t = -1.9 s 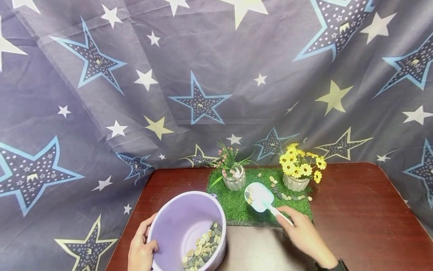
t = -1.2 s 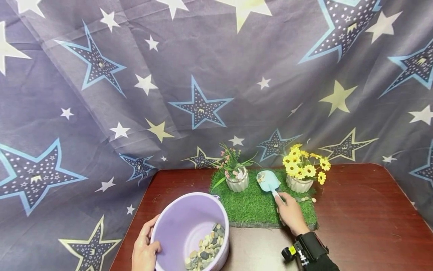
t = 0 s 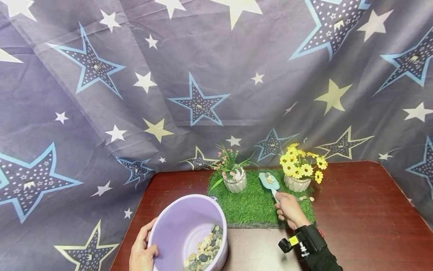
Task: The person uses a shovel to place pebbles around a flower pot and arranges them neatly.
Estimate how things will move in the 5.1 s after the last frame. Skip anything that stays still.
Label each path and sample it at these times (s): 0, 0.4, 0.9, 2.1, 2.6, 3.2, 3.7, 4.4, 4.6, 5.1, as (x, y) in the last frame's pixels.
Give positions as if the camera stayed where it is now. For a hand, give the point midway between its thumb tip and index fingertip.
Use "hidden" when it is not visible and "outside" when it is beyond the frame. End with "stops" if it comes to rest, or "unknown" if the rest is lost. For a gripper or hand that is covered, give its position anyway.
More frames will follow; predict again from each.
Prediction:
purple plastic bucket: (188, 236) (188, 235) (188, 236) (188, 236) (188, 236) (188, 236) (188, 236) (188, 236) (183, 237) (161, 242)
small light blue shovel: (271, 184) (273, 184) (274, 184) (273, 183) (272, 183) (270, 185) (270, 187) (266, 198) (264, 199) (259, 207)
scoop of small pebbles: (270, 179) (272, 180) (273, 180) (273, 179) (271, 179) (272, 179) (272, 179) (268, 189) (265, 189) (258, 197)
left hand: (152, 234) (152, 234) (152, 234) (152, 234) (152, 234) (152, 234) (152, 234) (151, 234) (146, 238) (122, 249)
right hand: (266, 194) (266, 194) (267, 192) (265, 187) (265, 188) (263, 194) (261, 201) (260, 212) (260, 213) (258, 220)

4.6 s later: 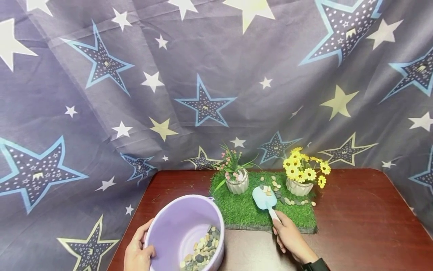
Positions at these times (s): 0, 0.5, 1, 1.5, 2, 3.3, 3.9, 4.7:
purple plastic bucket: (184, 236) (163, 239) stops
small light blue shovel: (266, 201) (261, 208) (264, 192) (266, 193) (264, 193) (261, 188) (260, 189) (266, 185)
scoop of small pebbles: (267, 191) (260, 199) (260, 185) (258, 188) (257, 190) (254, 190) stops
left hand: (148, 234) (124, 244) stops
right hand: (262, 215) (259, 222) (261, 203) (262, 205) (260, 204) (257, 198) (255, 202) (264, 196)

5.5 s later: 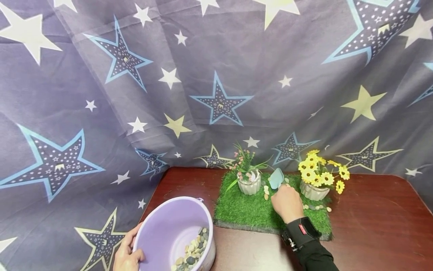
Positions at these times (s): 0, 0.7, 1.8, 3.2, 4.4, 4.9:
purple plastic bucket: (175, 236) (174, 236) (174, 236) (174, 237) (217, 242) (218, 242)
small light blue shovel: (277, 180) (274, 179) (270, 181) (283, 185) (223, 233) (230, 256)
left hand: (138, 238) (138, 238) (139, 237) (138, 238) (195, 240) (196, 239)
right hand: (271, 196) (271, 188) (268, 189) (281, 194) (228, 245) (236, 264)

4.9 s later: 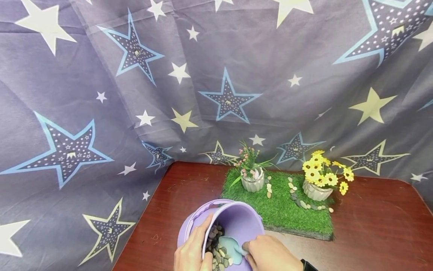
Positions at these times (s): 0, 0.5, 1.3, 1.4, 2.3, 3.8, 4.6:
purple plastic bucket: (222, 235) (220, 234) (192, 231) (187, 231) (178, 230) stops
small light blue shovel: (232, 250) (236, 249) (252, 220) (258, 215) (269, 210) stops
scoop of small pebbles: hidden (223, 249) (236, 216) (242, 211) (260, 203) (263, 199) (263, 200)
left hand: (201, 231) (192, 229) (152, 226) (149, 226) (142, 227) stops
right hand: (238, 257) (242, 252) (261, 227) (266, 224) (268, 221) stops

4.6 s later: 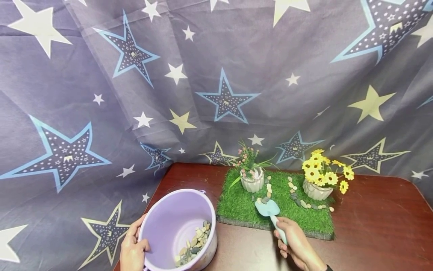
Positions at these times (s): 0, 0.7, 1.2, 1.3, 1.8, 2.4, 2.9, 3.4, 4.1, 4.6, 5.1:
small light blue shovel: (270, 211) (270, 212) (266, 215) (265, 215) (262, 215) (255, 213) (247, 215) (252, 210) (245, 206) (253, 210) (263, 206)
right hand: (266, 220) (267, 221) (264, 225) (263, 225) (260, 225) (252, 222) (246, 220) (251, 216) (244, 213) (253, 217) (261, 215)

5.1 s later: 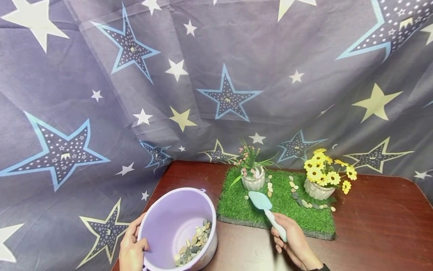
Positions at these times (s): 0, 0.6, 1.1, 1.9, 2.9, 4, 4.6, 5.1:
purple plastic bucket: (177, 230) (177, 230) (178, 230) (177, 230) (218, 234) (221, 235) stops
small light blue shovel: (264, 205) (260, 206) (264, 207) (265, 217) (230, 232) (230, 229) (233, 253) (236, 247)
left hand: (141, 228) (141, 228) (141, 228) (141, 228) (184, 231) (196, 235) (201, 238) (193, 238)
right hand: (262, 215) (261, 213) (265, 214) (267, 223) (238, 238) (239, 241) (243, 260) (248, 254)

